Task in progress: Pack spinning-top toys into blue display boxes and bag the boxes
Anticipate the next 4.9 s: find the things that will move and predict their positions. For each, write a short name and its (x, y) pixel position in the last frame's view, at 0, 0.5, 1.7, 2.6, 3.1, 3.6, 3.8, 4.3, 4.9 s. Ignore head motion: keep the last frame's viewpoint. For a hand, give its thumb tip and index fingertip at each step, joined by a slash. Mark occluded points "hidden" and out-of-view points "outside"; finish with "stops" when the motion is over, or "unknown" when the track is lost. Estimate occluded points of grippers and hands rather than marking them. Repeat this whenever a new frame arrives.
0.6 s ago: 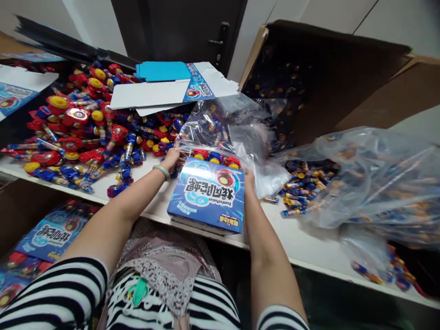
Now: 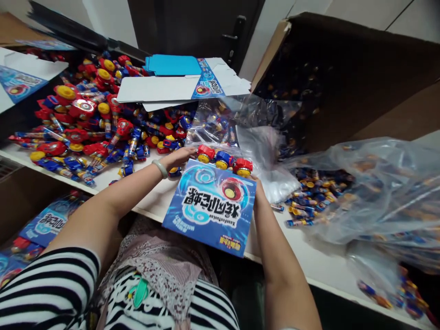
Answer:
filled blue display box: (212, 204) (210, 207) (212, 196) (211, 195) (211, 195) (212, 198) (210, 195) stops
clear plastic bag: (217, 130) (215, 134) (213, 143) (214, 158) (214, 163) (214, 184) (211, 188) (209, 204) (203, 214)

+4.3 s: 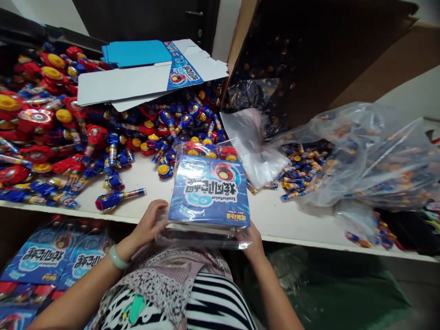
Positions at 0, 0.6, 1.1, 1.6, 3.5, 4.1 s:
clear plastic bag: (208, 197) (204, 209) (204, 208) (208, 212) (200, 220) (203, 222)
left hand: (167, 220)/(168, 209) (162, 239)/(159, 238) (171, 232)/(165, 234) (134, 246)/(134, 241) (116, 256)/(119, 245) (101, 270)/(131, 269)
right hand: (237, 225)/(235, 217) (236, 249)/(231, 241) (233, 239)/(228, 240) (254, 267)/(257, 253) (281, 264)/(285, 260) (282, 306)/(250, 290)

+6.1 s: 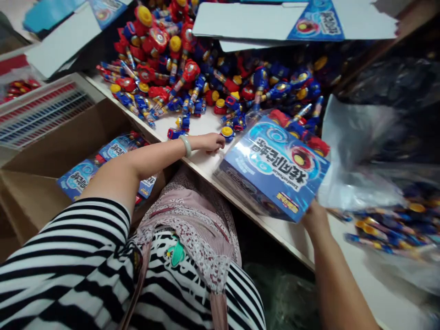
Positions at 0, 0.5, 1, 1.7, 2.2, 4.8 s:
filled blue display box: (275, 165) (263, 167) (66, 115) (130, 164) (128, 157) hidden
clear plastic bag: (270, 167) (258, 166) (59, 98) (133, 162) (130, 158) hidden
blue display box with white lid: (289, 20) (289, 20) (289, 20) (289, 20) (289, 20) (279, 183)
right hand: (290, 193)/(287, 192) (287, 156)/(300, 146) (117, 144)/(133, 110) (147, 166)/(154, 158) (215, 103)/(212, 105) outside

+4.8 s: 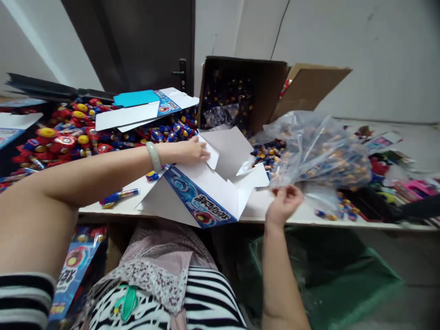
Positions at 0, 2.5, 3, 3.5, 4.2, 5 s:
blue display box with white lid: (203, 183) (189, 166) (183, 168) (182, 159) (185, 176) (180, 176)
right hand: (275, 185)/(272, 173) (217, 198)/(217, 200) (224, 180)/(216, 168) unknown

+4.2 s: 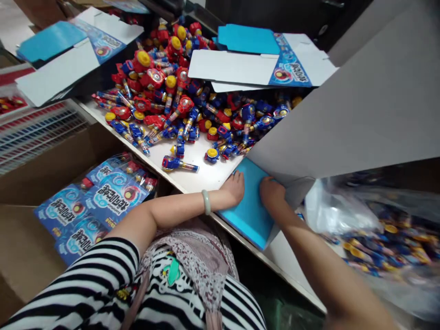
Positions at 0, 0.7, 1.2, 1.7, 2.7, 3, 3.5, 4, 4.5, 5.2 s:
red spinning-top toy: hidden hidden (234, 136) (279, 162) (261, 163) stops
red spinning-top toy: hidden hidden (204, 132) (224, 146) (268, 178) (250, 178) stops
red spinning-top toy: hidden hidden hidden hidden (221, 125) (220, 123) (254, 150) (270, 200) (241, 192) (240, 190)
red spinning-top toy: hidden hidden hidden (157, 121) (157, 121) (157, 121) (157, 121) (154, 121) (215, 156) (245, 218)
left hand: (238, 187)/(243, 178) (211, 123)/(213, 124) (204, 138)/(210, 129) unknown
right hand: (265, 185)/(267, 175) (210, 131)/(211, 129) (234, 131)/(234, 130) (268, 163)/(285, 151) (255, 182)/(276, 172) (242, 184)/(255, 170) (242, 154)/(269, 136) (260, 200)/(280, 192) (234, 198)/(247, 182) (236, 220)/(245, 207)

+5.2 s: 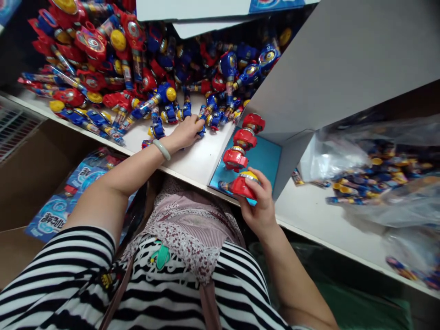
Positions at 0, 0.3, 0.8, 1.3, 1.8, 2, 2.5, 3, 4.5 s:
red spinning-top toy: (244, 186) (232, 182) stops
blue spinning-top toy: (199, 128) (183, 122) (350, 127) (290, 136) (272, 135) (275, 130) (271, 133) stops
blue spinning-top toy: hidden hidden (213, 102) (212, 85) (241, 87) (264, 94) (355, 132) (310, 139) (299, 145)
blue spinning-top toy: hidden hidden hidden (225, 118) (225, 118) (223, 118) (221, 118) (191, 79) (271, 152)
blue spinning-top toy: (147, 145) (147, 145) (147, 145) (147, 145) (147, 145) (147, 145) (147, 145) (147, 145) (232, 122)
left hand: (198, 135)/(202, 125) (188, 121)/(186, 112) (208, 108)/(209, 99) (199, 107)/(201, 93) (216, 120)/(221, 100) (233, 123)/(241, 106) (222, 124)/(221, 111) (196, 79)/(193, 58) (227, 103)/(217, 88)
right hand: (236, 190)/(243, 176) (228, 188)/(236, 161) (301, 131)/(373, 106) (279, 137)/(297, 125) (267, 139)/(279, 123) (273, 133)/(286, 114) (338, 141)/(368, 114) (303, 150)/(302, 131) (274, 161)/(291, 137)

